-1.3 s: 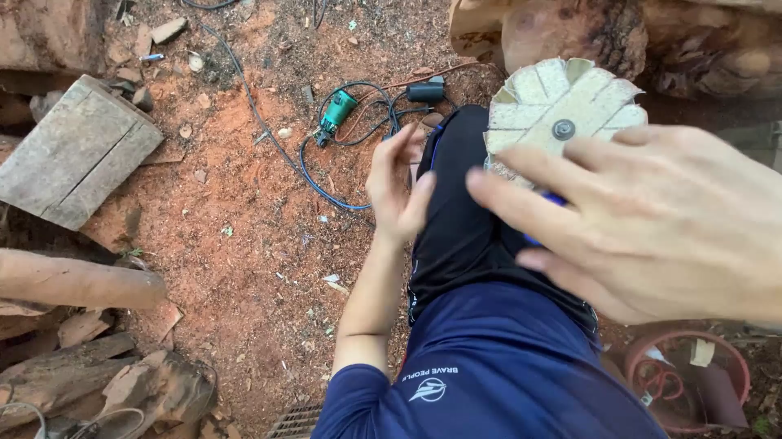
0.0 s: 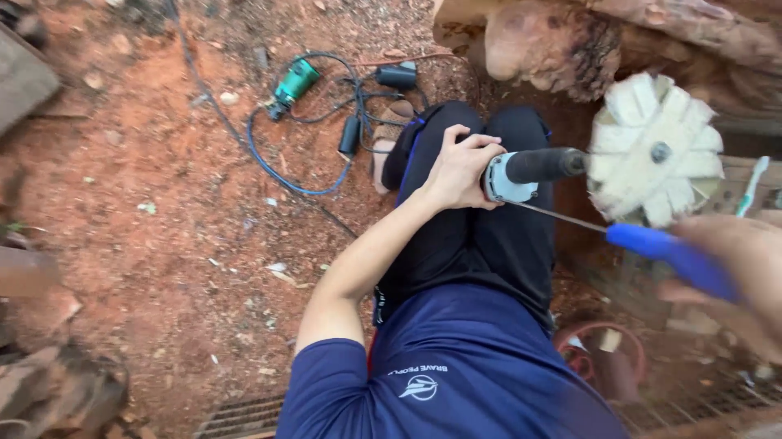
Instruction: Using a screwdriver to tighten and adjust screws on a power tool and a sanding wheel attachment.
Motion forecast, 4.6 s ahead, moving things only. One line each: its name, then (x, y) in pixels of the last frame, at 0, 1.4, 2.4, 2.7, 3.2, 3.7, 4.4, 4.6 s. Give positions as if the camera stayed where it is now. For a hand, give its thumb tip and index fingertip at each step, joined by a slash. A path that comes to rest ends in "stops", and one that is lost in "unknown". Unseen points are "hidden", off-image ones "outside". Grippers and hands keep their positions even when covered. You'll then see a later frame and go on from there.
power tool with sanding flap wheel: (550, 166) (572, 183) (568, 182) (564, 188) (564, 190) (566, 187) (573, 186) (571, 181)
blue-handled screwdriver: (629, 237) (709, 303) (751, 335) (761, 343) (734, 322) (756, 331) (739, 316) (751, 308)
left hand: (499, 200)/(506, 156) (512, 200)/(516, 158) (512, 203)/(514, 157) (511, 202)/(514, 160) (511, 208)/(518, 158) (510, 211)/(517, 158) (517, 212)/(527, 159) (519, 211)/(522, 154)
right hand: (694, 222)/(677, 233) outside/(770, 349) outside outside outside outside outside outside

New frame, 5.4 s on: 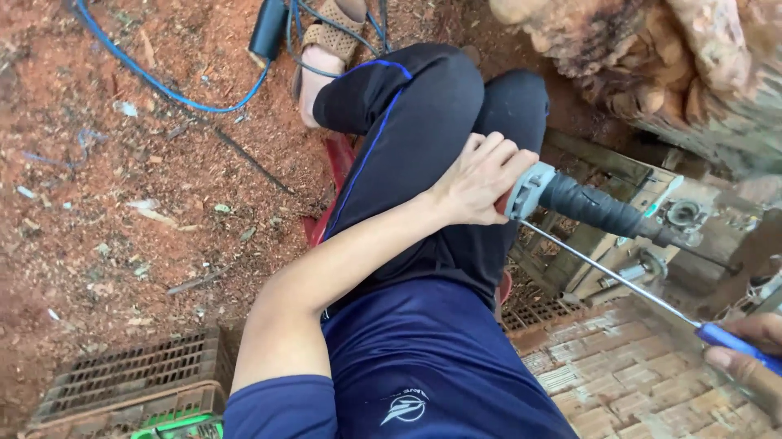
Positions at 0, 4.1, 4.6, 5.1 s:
power tool with sanding flap wheel: (574, 200) (566, 195) (542, 230) (531, 241)
blue-handled screwdriver: (678, 313) hidden hidden (620, 305)
left hand: (508, 207)/(535, 160) (495, 212)/(521, 151) (506, 209)/(516, 165) (484, 215)/(505, 176)

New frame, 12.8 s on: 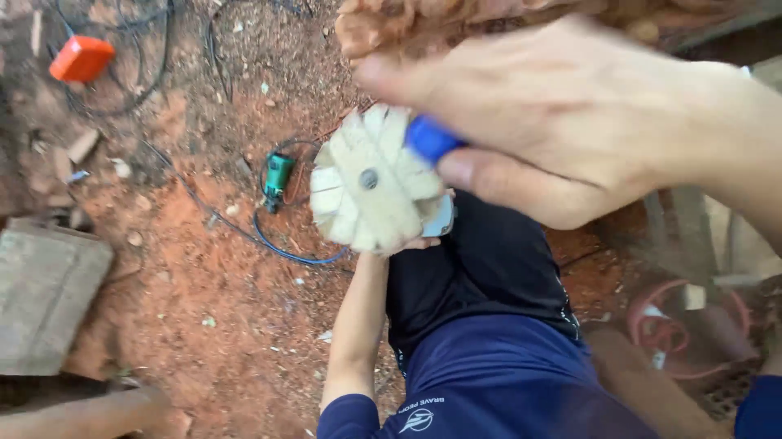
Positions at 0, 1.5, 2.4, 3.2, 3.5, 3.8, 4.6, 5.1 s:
power tool with sanding flap wheel: (381, 189) (441, 181) (468, 166) (487, 185) (497, 175) (478, 178) (441, 163) (455, 156)
blue-handled screwdriver: (430, 139) (625, 222) (667, 204) (632, 211) (621, 214) (657, 234) (645, 213) (641, 198)
left hand: (470, 245)/(482, 194) (466, 241)/(473, 197) (468, 242)/(479, 189) (469, 244)/(480, 184) (465, 243)/(472, 191) (458, 206)/(451, 183) (450, 238)/(457, 200) (459, 238)/(468, 202)
right hand: (428, 156)/(481, 91) (599, 249)/(540, 186) (620, 160)/(622, 125) (655, 293)/(622, 371) (660, 187)/(655, 171) (686, 282)/(629, 324) (598, 169)/(598, 141) (606, 188)/(586, 152)

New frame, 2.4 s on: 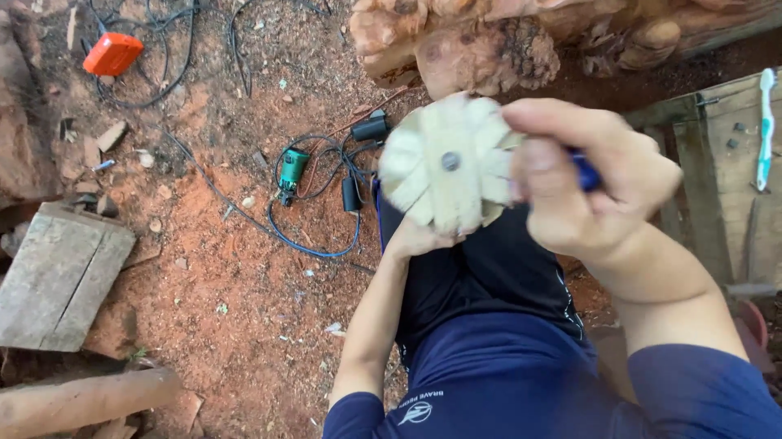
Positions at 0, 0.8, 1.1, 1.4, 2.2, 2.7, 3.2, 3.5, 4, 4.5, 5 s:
power tool with sanding flap wheel: (447, 171) (467, 186) (476, 174) (465, 180) (426, 173) (435, 164) (467, 160) (499, 177) (473, 161) (394, 179) (393, 178)
blue-handled screwdriver: (579, 171) (555, 184) (547, 187) (560, 198) (564, 183) (560, 171) (567, 169) (572, 203) (556, 164) (536, 196) (573, 199)
left hand: (461, 243)/(462, 191) (461, 245)/(461, 185) (458, 244)/(456, 193) (451, 211)/(441, 190) (448, 243)/(448, 205) (453, 240)/(455, 204) (466, 233)/(446, 179) (469, 237)/(448, 185) (466, 237)/(451, 185) (451, 246)/(455, 199) (447, 240)/(451, 198)
right hand: (530, 140)/(524, 110) (578, 253)/(548, 326) (574, 157)/(563, 144) (595, 237)/(549, 283) (514, 152)/(506, 128) (531, 167)/(500, 139) (549, 176)/(522, 169) (636, 260)/(584, 229) (570, 192)/(569, 79) (489, 221)/(468, 211) (531, 242)/(499, 260)

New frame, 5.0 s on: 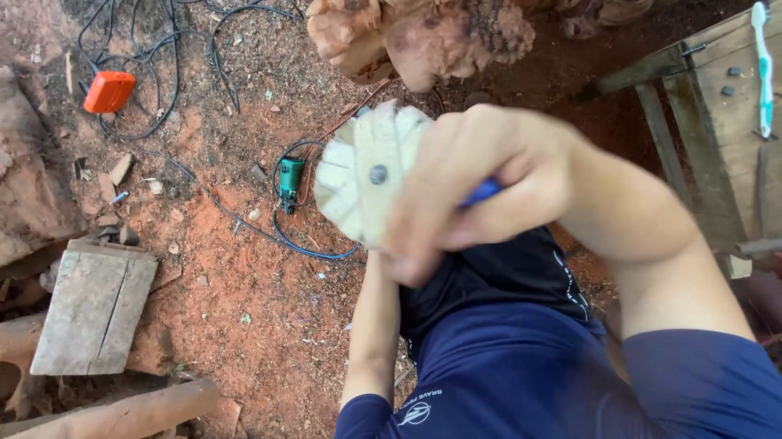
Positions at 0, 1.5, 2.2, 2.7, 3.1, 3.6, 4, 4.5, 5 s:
power tool with sanding flap wheel: (373, 179) (465, 164) (470, 152) (463, 164) (429, 163) (415, 163) (410, 166) (399, 168) (399, 168)
blue-handled screwdriver: (481, 193) (531, 205) (487, 221) (453, 231) (510, 208) (441, 225) (448, 226) (445, 224) (460, 204)
left hand: (436, 234)/(435, 191) (442, 233)/(425, 178) (441, 230)/(425, 176) (447, 236)/(409, 168) (431, 237)/(410, 221) (446, 219)/(441, 213) (444, 230)/(440, 217) (351, 196)/(352, 197) (370, 207)/(372, 205)
right hand: (447, 242)/(415, 265) (629, 185)/(580, 145) (546, 252)/(493, 122) (501, 246)/(454, 150) (517, 237)/(551, 204) (479, 236)/(421, 200) (461, 246)/(439, 199) (486, 239)/(428, 203) (519, 225)/(460, 164)

